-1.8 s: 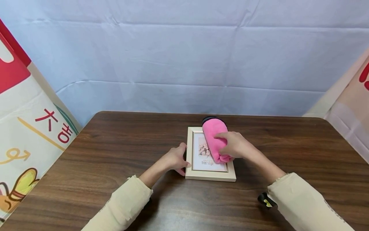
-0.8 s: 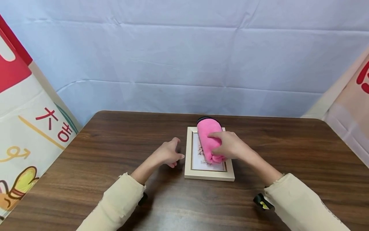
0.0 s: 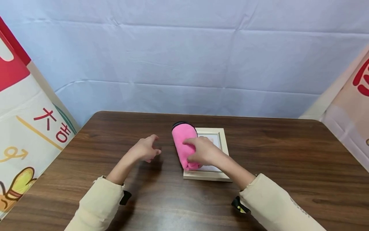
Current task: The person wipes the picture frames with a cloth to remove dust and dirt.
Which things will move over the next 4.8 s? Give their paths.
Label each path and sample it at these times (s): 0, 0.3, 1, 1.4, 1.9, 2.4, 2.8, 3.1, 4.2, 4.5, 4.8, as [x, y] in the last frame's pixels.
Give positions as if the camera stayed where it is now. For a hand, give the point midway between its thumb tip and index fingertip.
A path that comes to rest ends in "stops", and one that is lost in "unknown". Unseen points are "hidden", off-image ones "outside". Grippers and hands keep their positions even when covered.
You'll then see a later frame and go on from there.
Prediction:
pink cleaning cloth with black edge: [187, 146] [176, 151] [169, 153] stops
left hand: [165, 145] [160, 145] [154, 145] [155, 146] [158, 147] [165, 148] [175, 151] [179, 156] [185, 161] [184, 161] [181, 159]
right hand: [191, 151] [180, 156] [170, 158] [168, 157] [172, 156] [200, 140] [220, 137] [229, 142] [229, 154] stops

